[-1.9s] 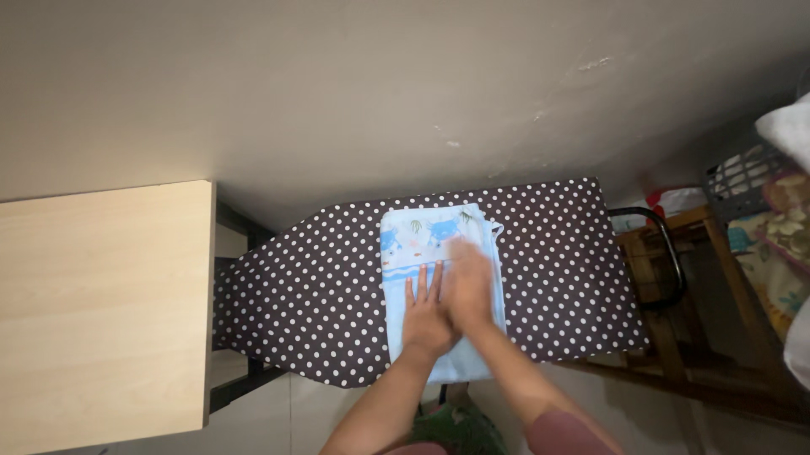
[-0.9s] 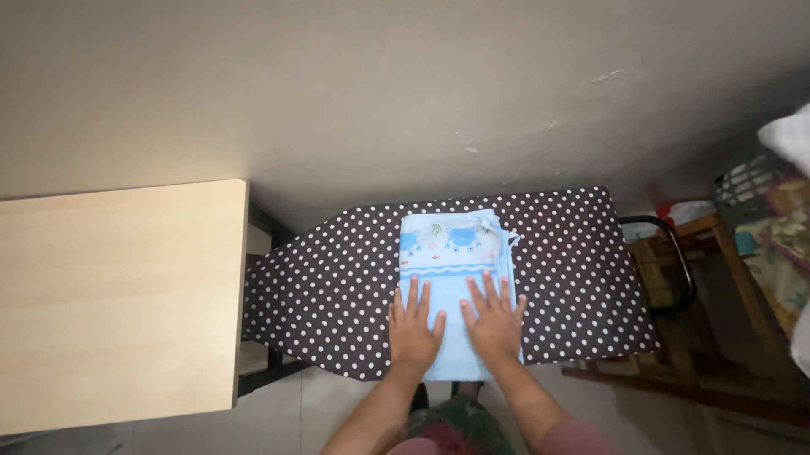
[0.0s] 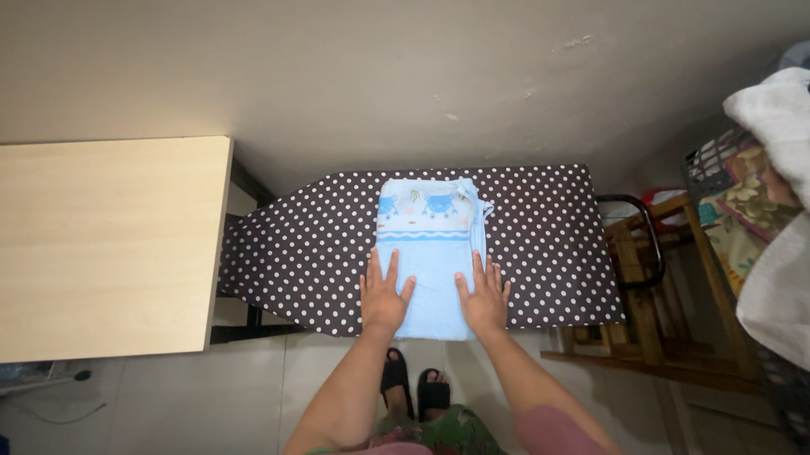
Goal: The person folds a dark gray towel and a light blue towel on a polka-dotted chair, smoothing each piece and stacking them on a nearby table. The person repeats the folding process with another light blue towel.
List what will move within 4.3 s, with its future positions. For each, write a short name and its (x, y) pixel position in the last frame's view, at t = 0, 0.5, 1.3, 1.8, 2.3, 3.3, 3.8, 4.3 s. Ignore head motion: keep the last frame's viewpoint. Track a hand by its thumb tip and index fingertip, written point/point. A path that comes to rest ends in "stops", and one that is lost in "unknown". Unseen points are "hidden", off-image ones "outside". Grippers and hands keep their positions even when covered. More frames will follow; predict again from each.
light blue towel with patterned border: (430, 258) (430, 258) (430, 258) (435, 266) (324, 313) outside outside outside
left hand: (413, 280)/(394, 251) (414, 289)/(389, 257) (411, 297)/(382, 268) (407, 307)/(397, 295) (253, 369)/(263, 321) outside outside outside
right hand: (457, 277)/(477, 252) (457, 285)/(480, 257) (428, 303)/(432, 275) (467, 287)/(487, 269) (368, 309)/(361, 302) outside outside outside

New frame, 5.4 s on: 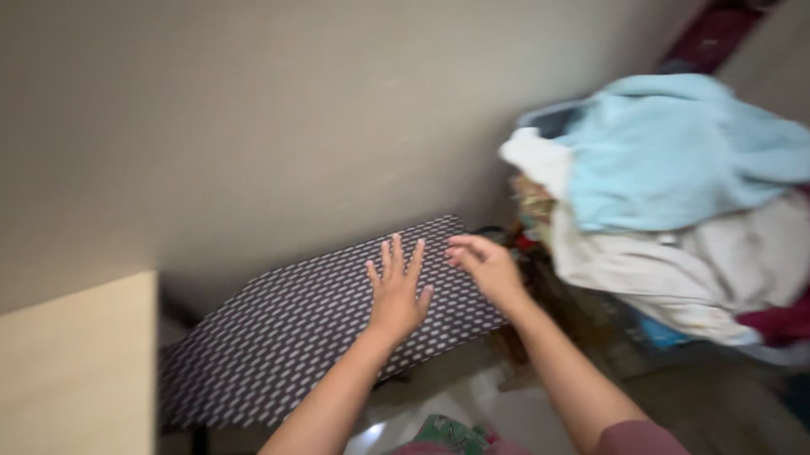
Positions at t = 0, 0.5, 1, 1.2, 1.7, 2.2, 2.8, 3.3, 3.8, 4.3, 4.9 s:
plain light blue towel: (671, 152) (671, 152) (627, 138) (564, 172) (516, 198) (350, 308) (343, 293) (322, 290) (317, 281) (358, 274) (358, 274)
white towel with yellow trim: hidden hidden hidden hidden (641, 221) (538, 225) (551, 246) (475, 274) (482, 230) (777, 117) (684, 249)
left hand: (431, 292)/(419, 242) (553, 270)/(567, 224) (514, 166)/(526, 164) (469, 193)/(481, 202) (417, 246)/(424, 240) (259, 336)/(263, 337) (370, 331)/(369, 299) (412, 301)/(416, 273) (386, 266)/(363, 228) (590, 246)/(586, 188) (559, 285)/(571, 261)
right hand: (460, 253)/(453, 243) (679, 233)/(686, 220) (564, 199)/(552, 183) (479, 255)/(477, 266) (575, 185)/(583, 178) (553, 192)/(564, 183) (488, 325)/(483, 299) (477, 286)/(467, 266) (536, 229)/(538, 204) (807, 138)/outside (615, 253)/(617, 244)

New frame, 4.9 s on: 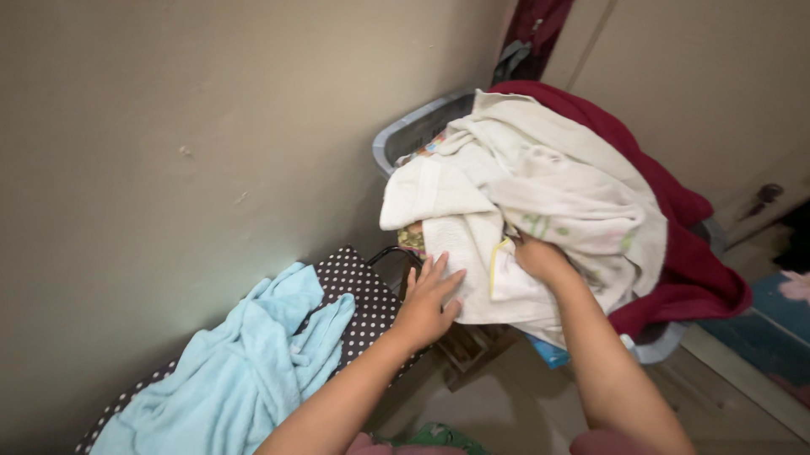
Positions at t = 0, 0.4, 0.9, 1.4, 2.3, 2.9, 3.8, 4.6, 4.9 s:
plain light blue towel: (234, 377) (234, 377) (190, 433) outside outside outside outside outside outside
left hand: (459, 304)/(464, 274) (337, 358)/(324, 323) outside (217, 451)/(227, 424) outside outside/(180, 441) (196, 433)/(197, 429) outside outside
right hand: (513, 238)/(514, 225) (387, 330)/(385, 304) (286, 391)/(300, 367) outside/(224, 442) (217, 438)/(204, 429) outside/(270, 450) (202, 397)/(202, 399) (187, 419)/(175, 412) (248, 365)/(239, 354)

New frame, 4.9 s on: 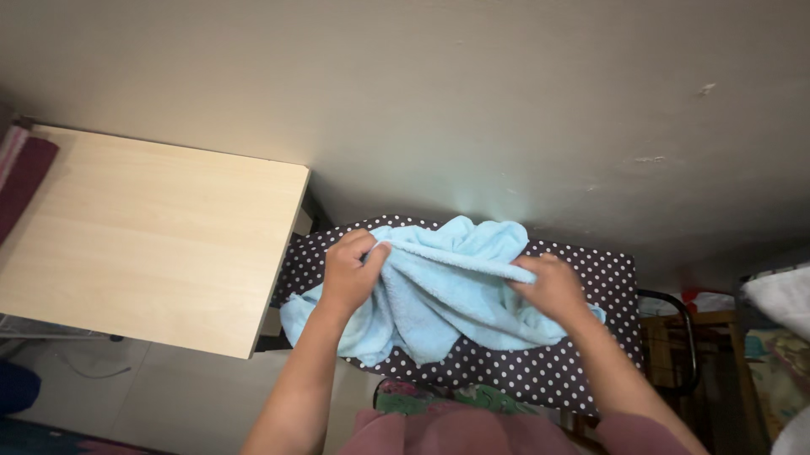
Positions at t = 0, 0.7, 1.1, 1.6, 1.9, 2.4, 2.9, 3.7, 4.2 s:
plain light blue towel: (433, 288) (434, 290) (457, 285) (449, 314) (444, 308) (447, 309) (414, 295) (404, 298) (417, 301)
left hand: (386, 245)/(371, 255) (346, 234)/(344, 237) (343, 244)/(338, 249) (440, 251)/(435, 225) (444, 257)/(452, 254) (438, 258)/(435, 253) (319, 235)/(314, 225) (255, 227)/(259, 238) (332, 258)/(324, 264)
right hand: (510, 283)/(509, 268) (558, 289)/(569, 278) (619, 245)/(621, 241) (457, 275)/(452, 272) (465, 249)/(464, 245) (450, 271)/(451, 256) (460, 307)/(458, 295) (486, 294)/(495, 300) (487, 282)/(506, 299)

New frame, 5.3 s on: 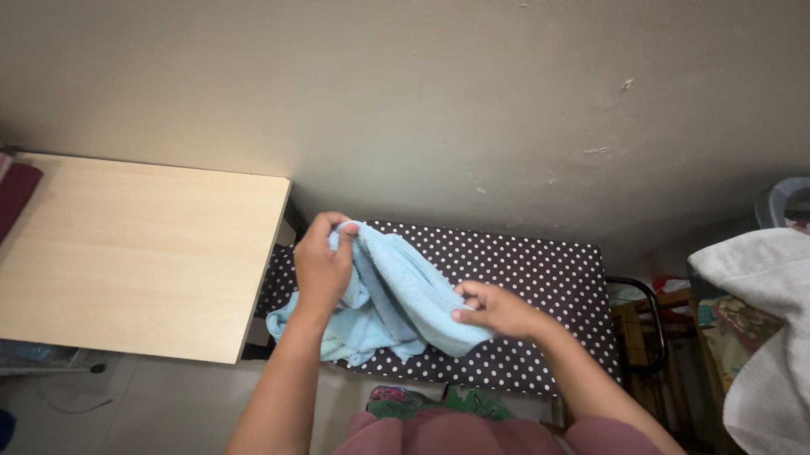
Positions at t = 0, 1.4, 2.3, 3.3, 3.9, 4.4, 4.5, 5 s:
plain light blue towel: (386, 293) (397, 290) (390, 275) (531, 225) (513, 193) (495, 232) (490, 222) (516, 225)
left hand: (355, 224)/(344, 223) (413, 209)/(401, 206) (388, 192)/(379, 190) (363, 209)/(371, 203) (327, 124)/(342, 90) (322, 202)/(315, 187) (306, 194)/(290, 172) (143, 212)/(7, 185)
right hand: (454, 315)/(453, 308) (435, 339)/(433, 328) (425, 288)/(435, 290) outside outside (721, 221)/(721, 214) (755, 212)/(770, 203) outside

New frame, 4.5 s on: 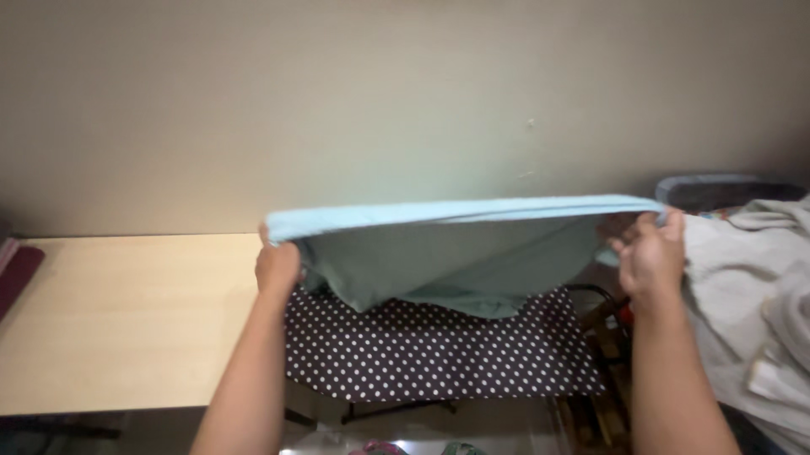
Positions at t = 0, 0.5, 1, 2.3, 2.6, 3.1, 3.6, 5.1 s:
plain light blue towel: (449, 253) (462, 242) (444, 324) (440, 369) (437, 365) (424, 349) (429, 351) (430, 363)
left hand: (283, 239)/(269, 223) (167, 200)/(76, 189) (321, 227)/(287, 194) (339, 309)/(312, 312) (322, 302)/(315, 308) (316, 282)/(308, 289) (299, 327)/(282, 330) outside
right hand: (640, 208)/(649, 201) outside (568, 213)/(602, 199) (553, 337)/(565, 339) (558, 312)/(567, 313) (507, 283)/(522, 269) (491, 322)/(501, 306) (560, 409)/(580, 429)

